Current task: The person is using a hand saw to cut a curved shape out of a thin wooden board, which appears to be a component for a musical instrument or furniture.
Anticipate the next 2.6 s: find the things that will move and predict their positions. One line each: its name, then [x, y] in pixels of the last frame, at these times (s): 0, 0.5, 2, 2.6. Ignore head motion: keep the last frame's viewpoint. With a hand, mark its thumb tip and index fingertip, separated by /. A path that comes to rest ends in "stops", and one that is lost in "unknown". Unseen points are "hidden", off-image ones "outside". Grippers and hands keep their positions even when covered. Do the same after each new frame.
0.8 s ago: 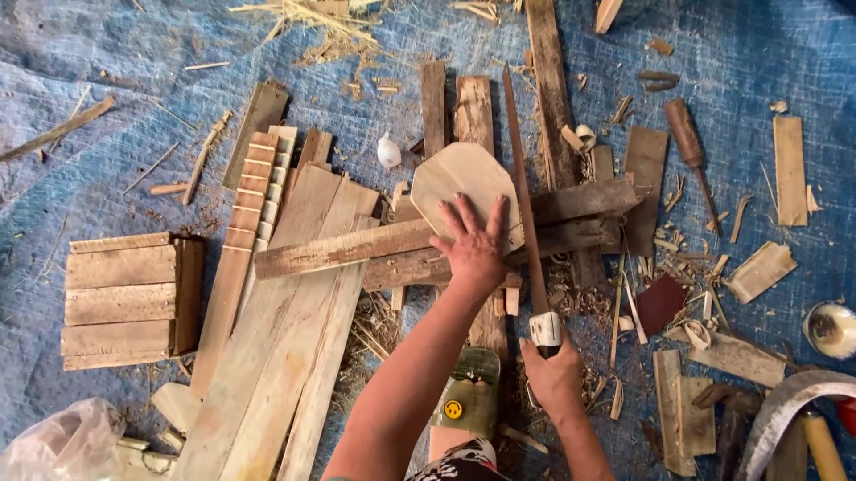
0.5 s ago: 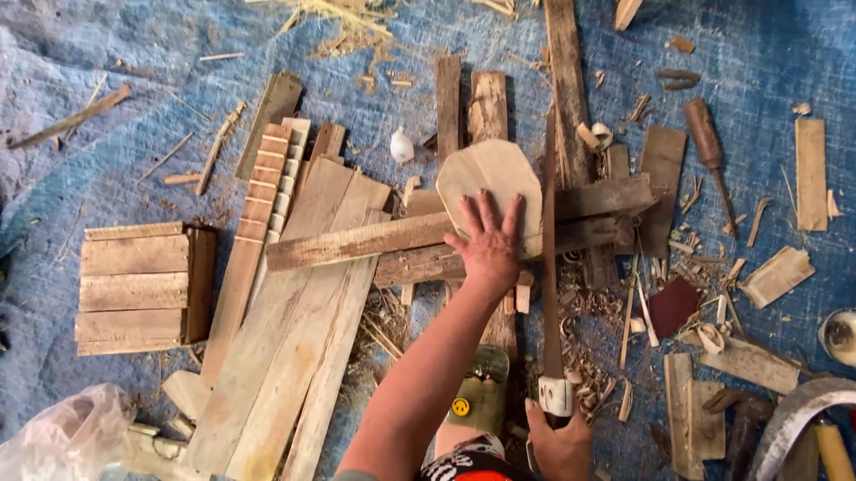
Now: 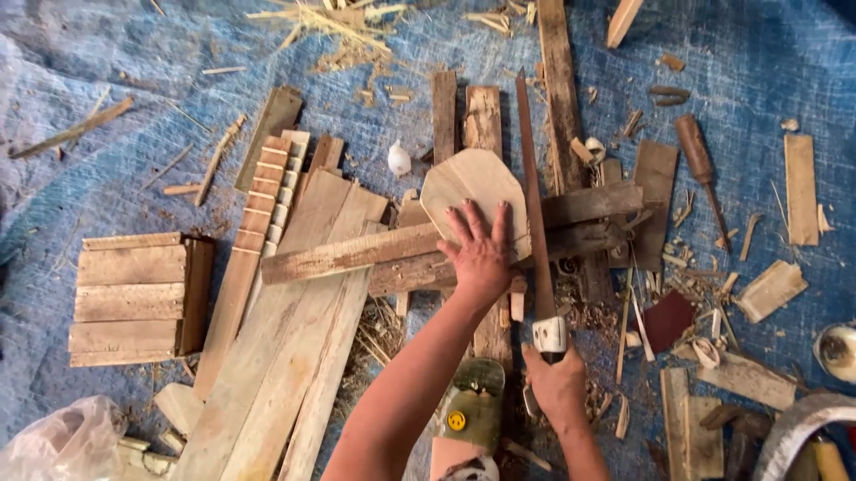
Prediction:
hand saw with long rusty blade and white-wrapped handle: [538, 240] [517, 231] [535, 286] [534, 283]
left hand: [500, 261]/[502, 201] [510, 287]/[484, 198] [514, 275]/[496, 197] [508, 273]/[499, 200]
right hand: [527, 351]/[535, 346] [515, 342]/[530, 324] [520, 413]/[538, 393] [521, 412]/[545, 400]

